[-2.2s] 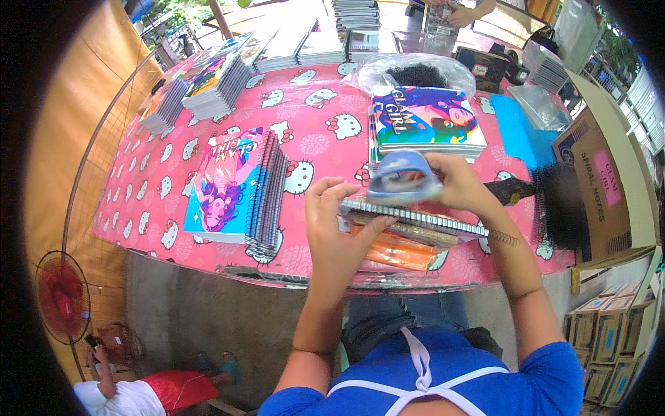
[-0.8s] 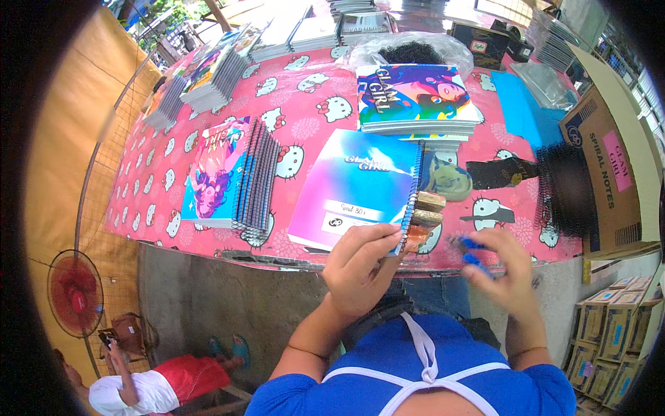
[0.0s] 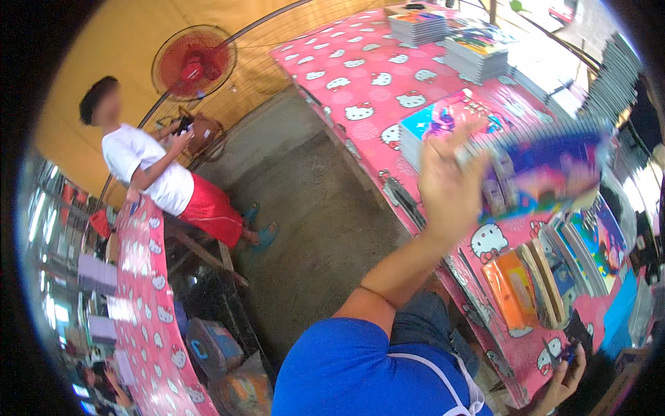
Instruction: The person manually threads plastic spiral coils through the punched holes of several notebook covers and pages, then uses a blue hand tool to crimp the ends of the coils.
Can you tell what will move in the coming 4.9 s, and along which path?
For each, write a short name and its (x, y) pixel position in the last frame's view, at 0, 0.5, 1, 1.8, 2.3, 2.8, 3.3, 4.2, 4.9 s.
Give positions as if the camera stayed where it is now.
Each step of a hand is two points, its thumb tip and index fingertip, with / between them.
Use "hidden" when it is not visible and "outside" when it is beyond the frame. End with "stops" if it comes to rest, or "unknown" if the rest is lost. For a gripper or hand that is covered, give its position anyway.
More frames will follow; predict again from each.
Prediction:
blue-handled pliers: (565, 355) (558, 355) (552, 359) stops
Glam Girl notebook: (540, 172) (459, 131) stops
Glam Girl notebook: (600, 234) (600, 234) (600, 234) (614, 235) (559, 299) (529, 272) (570, 284) (554, 270) (549, 271)
black spiral coil: (540, 132) (485, 160) stops
left hand: (484, 161)/(470, 156) (393, 114)/(387, 110) (380, 108)/(383, 106) (430, 116)/(417, 95) (540, 262)/(553, 232) (506, 259)/(503, 206) (552, 337)/(580, 315) (563, 338)/(564, 331) (565, 331)/(573, 319)
right hand: (561, 358)/(573, 342) (552, 355)/(564, 351) (597, 305)/(600, 307) (612, 267)/(625, 270) (536, 329)/(554, 322) (558, 334)/(573, 325) (598, 355)/(603, 352) (572, 338)/(570, 340) (564, 345)/(574, 338)

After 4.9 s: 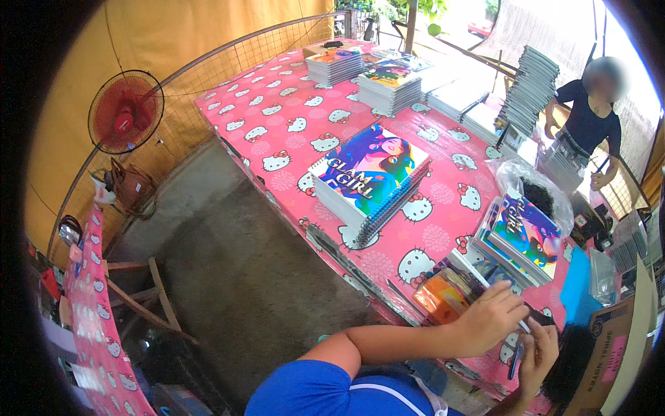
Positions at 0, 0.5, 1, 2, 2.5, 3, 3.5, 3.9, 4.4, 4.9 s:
blue camouflage slipper: (501, 279) (501, 279) (501, 279) (575, 330) (565, 320) (545, 294) (526, 272) (496, 258) (517, 308) (517, 308)
Glam Girl notebook: (480, 283) (478, 281) (475, 281) (474, 281) (492, 302) (489, 299) (486, 294) (486, 296) (498, 307) (474, 270)
black spiral coil: (534, 333) (532, 336) (528, 342) (520, 340) (514, 324) (506, 314) (497, 300) (490, 295) (505, 304) (501, 297)
left hand: (518, 328)/(522, 315) (512, 323)/(515, 313) (507, 330)/(512, 319) (505, 337)/(509, 319) (494, 312)/(495, 288) (480, 288)/(476, 257) (461, 269)/(457, 232) (455, 261)/(458, 239) (479, 278)/(483, 261) (460, 344)/(478, 336)
right hand: (522, 339)/(531, 330) (520, 332)/(528, 329) (534, 332)/(534, 328) (543, 323)/(556, 303) (527, 317)/(541, 292) (512, 292)/(522, 271) (511, 285)/(519, 259) (501, 281)/(510, 260) (510, 361)/(531, 346) (515, 368)/(527, 354)

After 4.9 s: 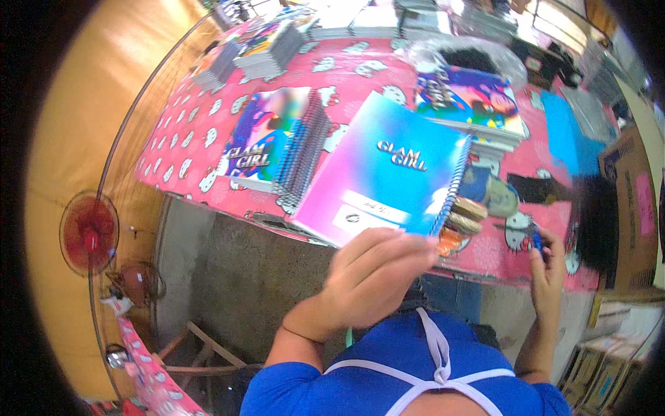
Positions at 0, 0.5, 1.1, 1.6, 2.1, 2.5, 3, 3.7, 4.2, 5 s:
blue-handled pliers: (533, 237) (466, 270) (477, 274) (542, 241) stops
Glam Girl notebook: (387, 175) (409, 187) (407, 186) (407, 177) (274, 131) (267, 130) stops
Glam Girl notebook: (468, 99) (468, 99) (468, 99) (468, 99) (468, 99) (468, 99) (477, 94) (443, 192) (467, 197) (424, 186)
black spiral coil: (453, 187) (452, 197) (448, 202) (365, 162) (304, 137) (295, 135) stops
left hand: (413, 267)/(419, 254) (426, 254)/(436, 242) (419, 251)/(426, 245) (423, 229)/(423, 204) (205, 173)/(228, 149) (202, 177)/(209, 170) (333, 154)/(315, 126) (400, 193)/(356, 138) (469, 219)/(454, 157) (505, 229)/(505, 213)
right hand: (531, 255)/(538, 233) (460, 294)/(473, 251) (482, 281)/(477, 264) (449, 218)/(423, 193) (299, 102)/(301, 78) (324, 89)/(331, 55) (510, 118)/(524, 107) (461, 248)/(482, 209) (571, 187)/(584, 188) (532, 216)/(530, 210)

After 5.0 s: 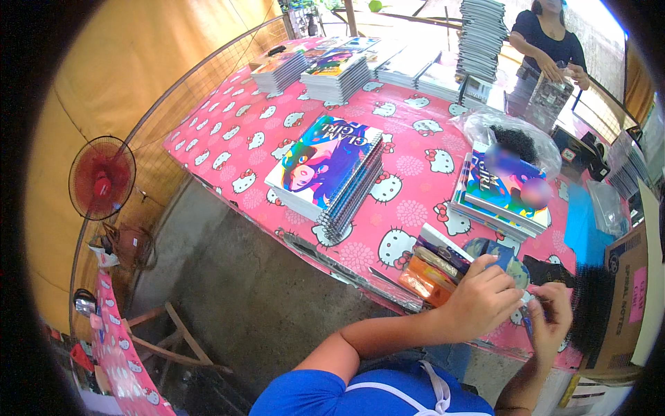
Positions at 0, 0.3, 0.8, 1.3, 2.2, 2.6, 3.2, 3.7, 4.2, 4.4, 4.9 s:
blue camouflage slipper: (497, 258) (497, 258) (497, 258) (497, 258) (520, 283) (562, 291) (490, 235) (478, 222) (488, 248) stops
blue-handled pliers: (527, 324) (527, 324) (527, 324) (527, 324) (527, 324) (527, 324) (527, 324) (527, 324) (527, 324) (531, 308) (512, 331)
Glam Girl notebook: (457, 255) (459, 259) (464, 265) (467, 276) (464, 276) (459, 267) (463, 268) (463, 266) (471, 266) (409, 210) (438, 250)
black spiral coil: (532, 298) (533, 299) (526, 312) (517, 316) (510, 320) (503, 304) (490, 287) (476, 269) (474, 264) (366, 190) (471, 272)
left hand: (516, 305)/(520, 292) (516, 306)/(517, 293) (514, 308)/(513, 294) (488, 302)/(495, 286) (482, 297)/(488, 280) (459, 278)/(466, 249) (444, 263)/(438, 239) (430, 245)/(422, 221) (434, 236)/(428, 216) (347, 316)/(323, 297) (458, 306)/(459, 304)
right hand: (539, 297)/(539, 291) (532, 302)/(535, 295) (518, 320)/(524, 301) (512, 316)/(525, 299) (524, 283)/(532, 261) (525, 289)/(531, 262) (497, 259)/(499, 230) (487, 245)/(486, 218) (496, 284)/(507, 261) (517, 315)/(539, 294) (494, 342)/(513, 322)

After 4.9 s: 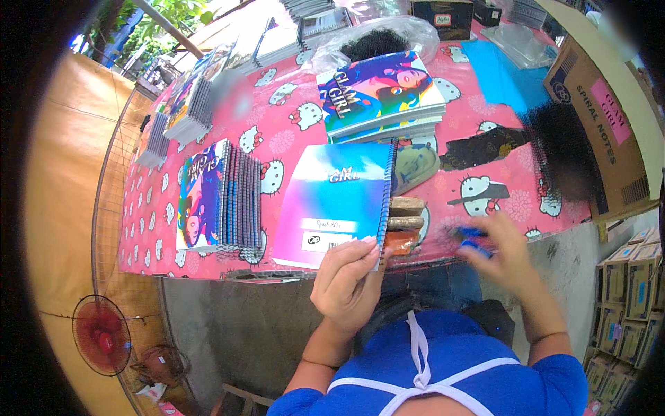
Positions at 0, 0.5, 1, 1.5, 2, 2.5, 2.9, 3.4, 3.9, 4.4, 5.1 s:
blue-handled pliers: (470, 239) (416, 282) (484, 197) (494, 198) stops
Glam Girl notebook: (336, 205) (346, 202) (198, 193) (209, 195) (203, 196) stops
Glam Girl notebook: (379, 89) (379, 89) (379, 89) (379, 89) (394, 85) (412, 155) (415, 168) (382, 182) (401, 193) (367, 200) (368, 208)
black spiral coil: (387, 203) (397, 200) (233, 193) (237, 190) (225, 192) stops
left hand: (383, 251)/(376, 252) (377, 258)/(375, 262) (156, 233)/(157, 243) (173, 241)/(168, 244) (339, 213)/(307, 190) (364, 185)/(341, 157) (352, 191)/(330, 170) (363, 201)/(289, 178) (338, 183)/(318, 158) (435, 213)/(419, 156) (423, 218)/(420, 203)
right hand: (464, 255)/(473, 223) (418, 279)/(410, 284) (486, 207)/(498, 183) (446, 103)/(453, 91) (447, 76)/(457, 76) (478, 159)/(491, 128) (448, 193)/(458, 169) (436, 227)/(451, 194) (531, 131)/(543, 123) (539, 133)/(537, 116) (473, 202)/(475, 187)

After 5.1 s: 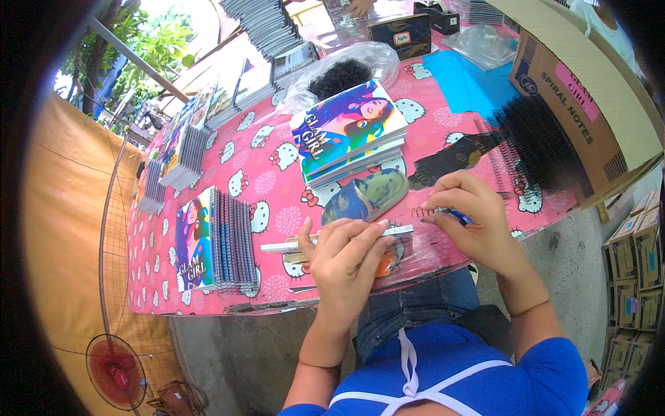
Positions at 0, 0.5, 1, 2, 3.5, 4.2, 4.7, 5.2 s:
blue camouflage slipper: (365, 198) (365, 198) (365, 198) (390, 192) (351, 199) (371, 195) stops
blue-handled pliers: (457, 216) (457, 216) (457, 216) (457, 216) (457, 216) (415, 279) (394, 290) (443, 204)
Glam Girl notebook: (338, 239) (338, 239) (339, 245) (339, 241) (347, 230) (314, 239) (317, 236) (154, 264)
black spiral coil: (442, 212) (440, 226) (436, 233) (424, 237) (349, 228) (357, 234) (349, 233) (150, 257)
left hand: (386, 242)/(380, 229) (382, 241)/(376, 223) (383, 246)/(376, 231) (365, 250)/(331, 218) (277, 244)/(269, 236) (361, 276)/(350, 275) (326, 272)/(316, 274) (98, 197)/(109, 200)
right hand: (432, 219)/(429, 205) (420, 236)/(416, 218) (403, 246)/(401, 224) (417, 187)/(400, 165) (384, 209)/(377, 189) (421, 293)/(416, 259) (404, 285)/(395, 277) (445, 213)/(450, 193)

